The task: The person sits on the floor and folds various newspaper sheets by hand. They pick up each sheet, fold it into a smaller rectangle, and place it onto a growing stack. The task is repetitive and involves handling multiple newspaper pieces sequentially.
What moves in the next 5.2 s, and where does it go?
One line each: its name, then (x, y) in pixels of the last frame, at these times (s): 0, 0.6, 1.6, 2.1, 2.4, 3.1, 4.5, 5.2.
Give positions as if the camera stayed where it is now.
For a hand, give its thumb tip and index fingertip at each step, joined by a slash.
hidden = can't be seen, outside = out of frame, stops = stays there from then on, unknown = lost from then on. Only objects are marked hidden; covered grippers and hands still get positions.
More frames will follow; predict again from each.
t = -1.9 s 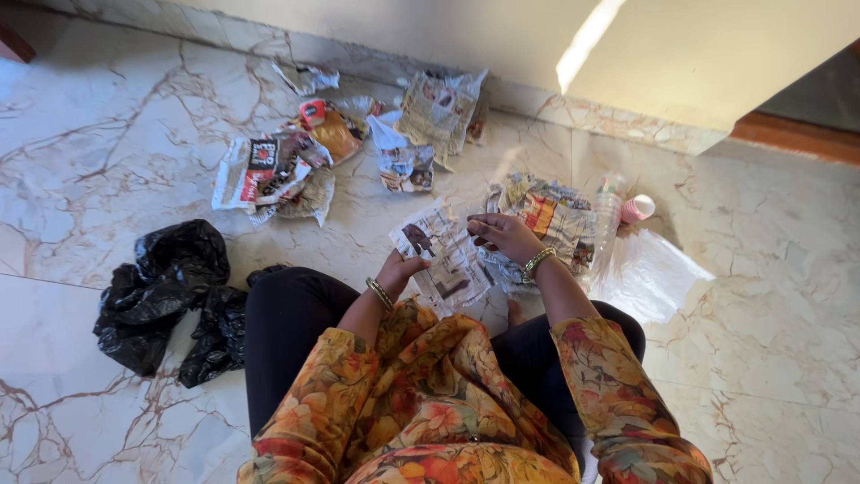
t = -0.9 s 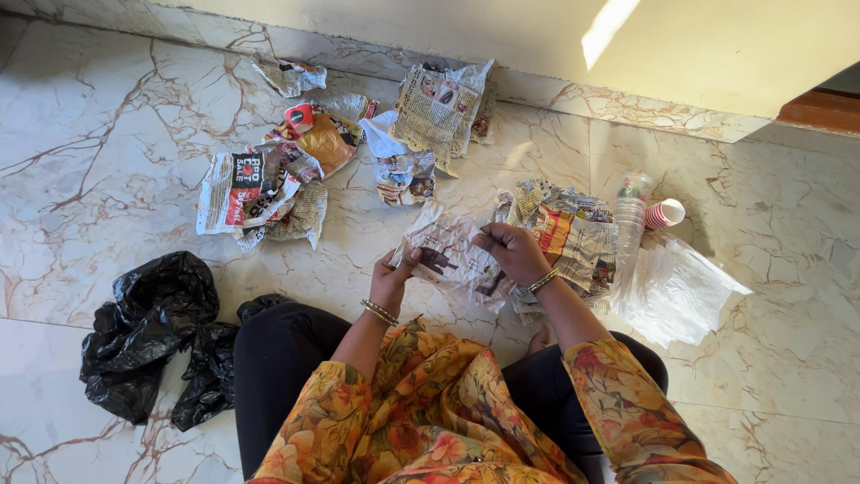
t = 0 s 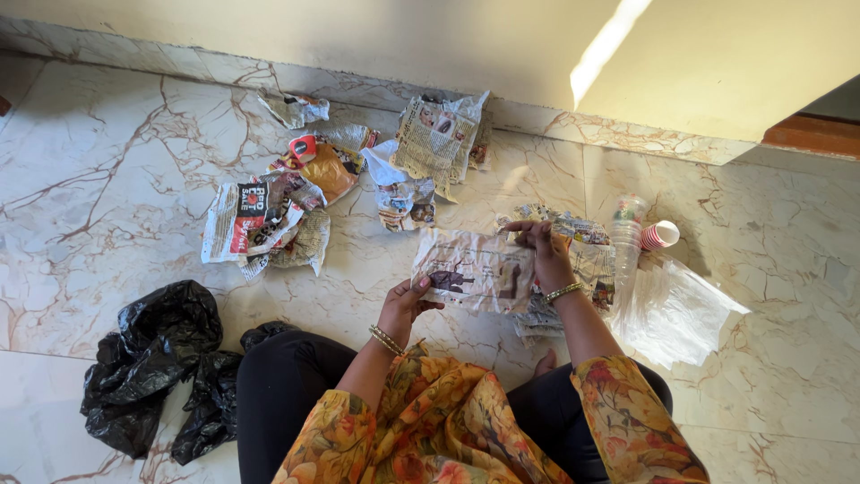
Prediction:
pale newspaper piece with a standing figure photo: (473, 269) (462, 250) (571, 250) (565, 241) (557, 241) (544, 251) (540, 263) (568, 255)
left hand: (424, 279)/(434, 287) (413, 275)/(424, 278) (425, 282)/(431, 278) (424, 279)/(430, 276) (423, 280)/(428, 277) (422, 283)/(428, 281) (413, 286)/(422, 288) (405, 291)/(415, 291)
right hand: (547, 224)/(512, 232) (509, 239)/(508, 243) (620, 254)/(618, 250) (586, 235)/(599, 214) (578, 228)/(579, 216) (517, 265)/(541, 237) (497, 279)/(534, 247) (524, 234)/(570, 202)

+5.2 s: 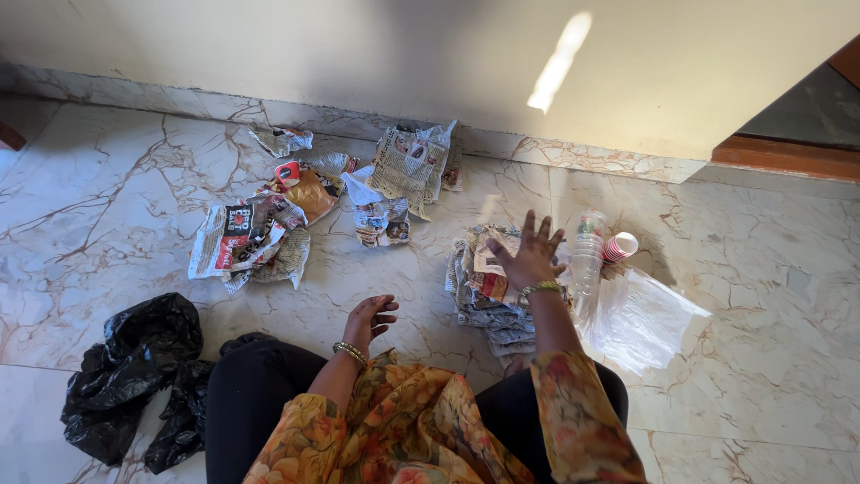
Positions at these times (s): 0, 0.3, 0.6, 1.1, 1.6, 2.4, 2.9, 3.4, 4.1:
small newspaper piece with photos and colored boxes: (382, 223) (382, 223) (382, 223) (392, 226) (415, 257) (423, 276) (410, 280) (420, 300) (406, 279)
left hand: (381, 297)/(391, 297) (379, 287)/(384, 286) (387, 264)/(374, 264) (386, 242)/(386, 249) (388, 274)/(383, 282) (394, 293)/(391, 283) (382, 282)/(390, 281) (398, 289)/(400, 290) (397, 290)/(395, 288)
right hand: (489, 241)/(534, 211) (471, 259)/(506, 217) (465, 252)/(489, 217) (471, 249)/(486, 221) (454, 258)/(464, 224) (449, 264)/(450, 277) (440, 264)/(447, 272) (433, 270)/(437, 267) (434, 270)/(439, 262)

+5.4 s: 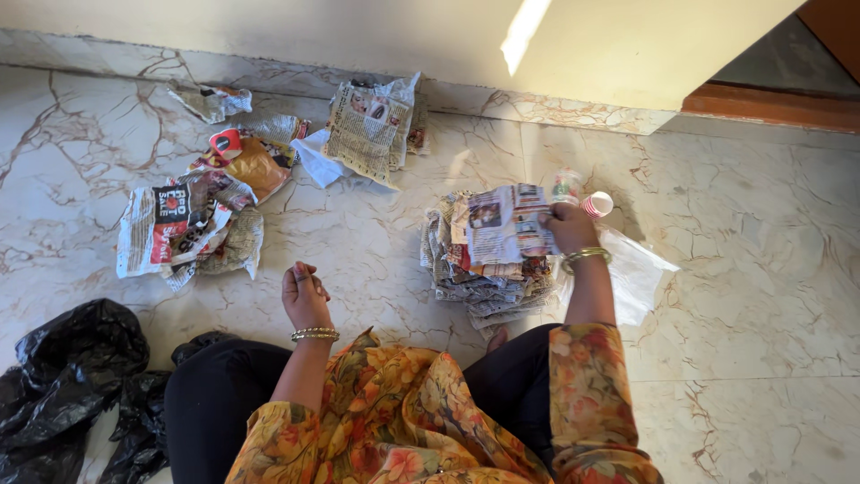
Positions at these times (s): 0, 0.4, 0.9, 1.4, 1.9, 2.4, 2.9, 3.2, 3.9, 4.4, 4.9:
small newspaper piece with photos and colored boxes: (509, 223) (484, 230) (483, 228) (491, 227) stops
newspaper piece with a black panel and pink headline: (222, 192) (222, 192) (222, 192) (222, 192) (222, 192) (216, 198) (328, 225) (349, 235) (362, 278) (369, 272) (390, 250)
newspaper piece with text and a pink photo strip: hidden hidden hidden hidden hidden hidden (320, 265) (339, 273) (405, 302) stops
newspaper piece with a Red Hot Sale ad: (161, 225) (161, 225) (161, 225) (161, 225) (156, 227) (169, 228) (277, 236) (297, 241) (284, 270) stops
crumpled newspaper piece with dense text: (235, 245) (235, 245) (235, 245) (235, 245) (237, 249) (245, 246) (332, 280) (348, 284) (390, 309) stops
left hand: (297, 263)/(312, 273) (296, 262)/(311, 274) (293, 262)/(309, 274) (344, 275)/(337, 271) (239, 276)/(223, 255) (272, 279)/(238, 251) (346, 316)/(324, 288) (350, 304)/(332, 288) (326, 273)/(328, 263) (314, 275)/(309, 266) (306, 255)/(295, 259)
right hand: (539, 216)/(543, 214) (511, 220)/(509, 216) (482, 246)/(484, 242) (414, 262)/(417, 260) (414, 257)/(420, 255) (412, 257)/(417, 255) (415, 259)/(419, 258) (417, 263)/(421, 260) (396, 260)/(396, 235) (400, 267)/(391, 246) (418, 234)/(418, 229)

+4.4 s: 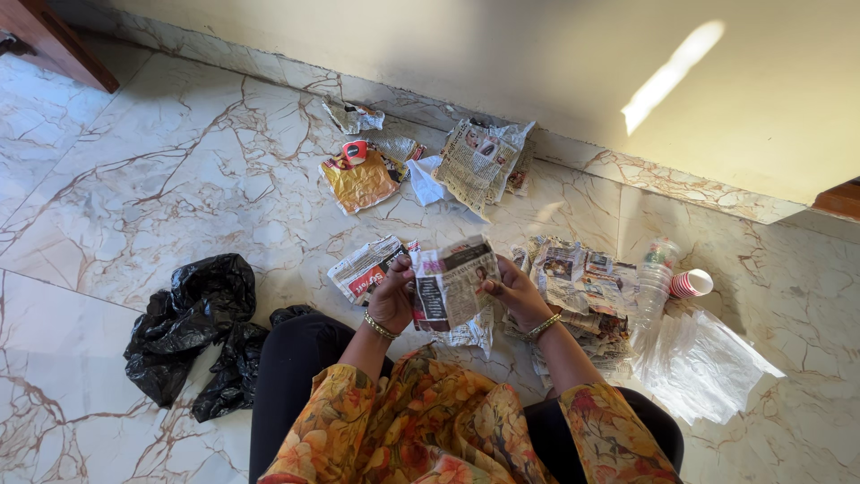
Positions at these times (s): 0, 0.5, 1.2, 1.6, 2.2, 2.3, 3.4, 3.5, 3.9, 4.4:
newspaper piece with a black panel and pink headline: (454, 282) (475, 269) (474, 269) (458, 266) (461, 266) (476, 262) (593, 274) (594, 278) (593, 266) (569, 265)
left hand: (409, 272)/(407, 263) (401, 256)/(391, 257) (437, 272)/(448, 280) (418, 257)/(415, 258) (419, 253)/(411, 255) (423, 257)/(417, 258) (448, 275)/(441, 276) stops
right hand: (484, 284)/(479, 264) (507, 259)/(507, 254) (492, 263)/(488, 257) (492, 265)/(492, 264) (501, 263)/(508, 266) (527, 256)/(531, 256) (645, 278)/(650, 279) (644, 279)/(655, 275) (649, 266)/(654, 265) (581, 256)/(593, 247)

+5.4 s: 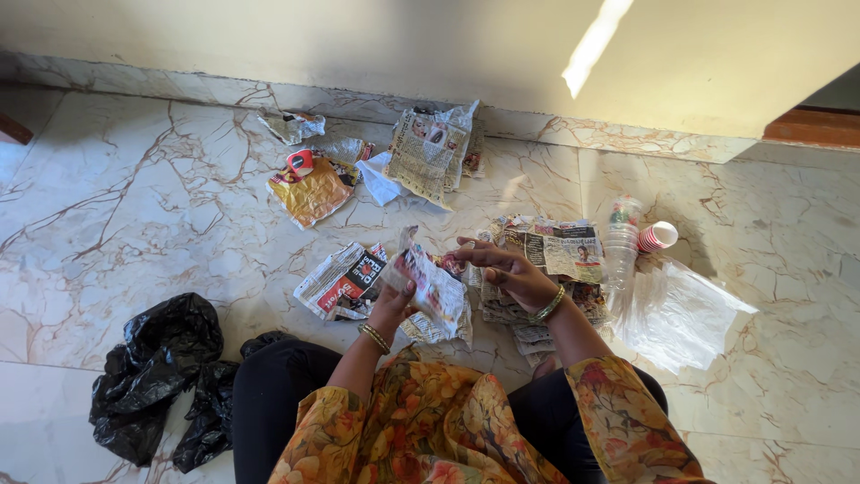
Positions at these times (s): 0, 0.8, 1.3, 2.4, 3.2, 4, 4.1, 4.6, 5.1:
newspaper piece with text and a pink photo strip: (427, 280) (431, 280) (446, 304) (437, 259) (451, 285) (436, 283) (436, 281) (447, 278) (591, 219)
left hand: (411, 285)/(405, 276) (399, 284)/(400, 277) (427, 296)/(428, 290) (399, 276)/(399, 282) (404, 279)/(407, 283) (403, 277)/(405, 279) (400, 275)/(403, 277) (399, 274)/(401, 274) (391, 270)/(395, 272)
right hand: (483, 277)/(457, 260) (480, 258)/(479, 238) (456, 280)/(457, 270) (486, 240)/(491, 237) (476, 257)/(478, 257) (459, 292)/(468, 224) (456, 300)/(465, 225) (481, 244)/(481, 242) (643, 202)/(636, 199)

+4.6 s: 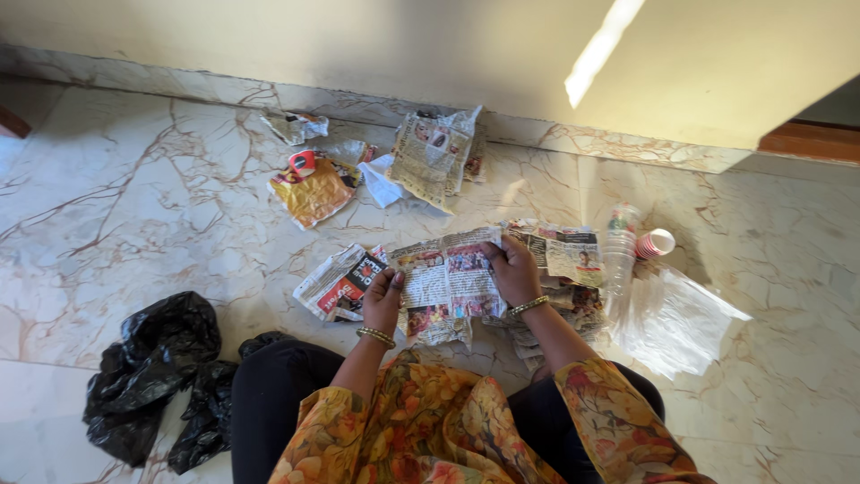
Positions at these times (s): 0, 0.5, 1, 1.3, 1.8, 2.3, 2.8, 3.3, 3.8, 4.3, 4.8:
newspaper piece with text and a pink photo strip: (449, 280) (591, 226) (559, 254) (560, 257) (548, 252) (565, 265) stops
newspaper piece with a Red Hot Sale ad: (343, 284) (343, 284) (343, 284) (343, 284) (343, 284) (358, 283) (357, 282) (334, 286) (400, 251) (418, 267) (423, 271)
crumpled newspaper piece with dense text: (441, 335) (441, 335) (441, 335) (441, 335) (441, 335) (433, 307) (436, 301) (432, 304) (429, 329) stops
left hand: (400, 275)/(401, 275) (392, 270)/(395, 273) (390, 269)/(394, 275) (391, 270)/(395, 274) (388, 267)/(390, 271) (378, 267)/(365, 256) (387, 313)/(390, 304) (374, 302)/(369, 283) (376, 267)/(371, 250) (414, 278)/(405, 264) (395, 275)/(383, 255)
right hand: (483, 247)/(483, 245) (642, 210)/(636, 208) (596, 232)/(599, 231) (599, 241)/(616, 232) (575, 220)/(584, 216) (424, 333)/(416, 319) (437, 340)/(432, 308) (434, 328)/(432, 306) (434, 291)/(442, 265) (439, 290)/(437, 285) (449, 280)/(449, 275)

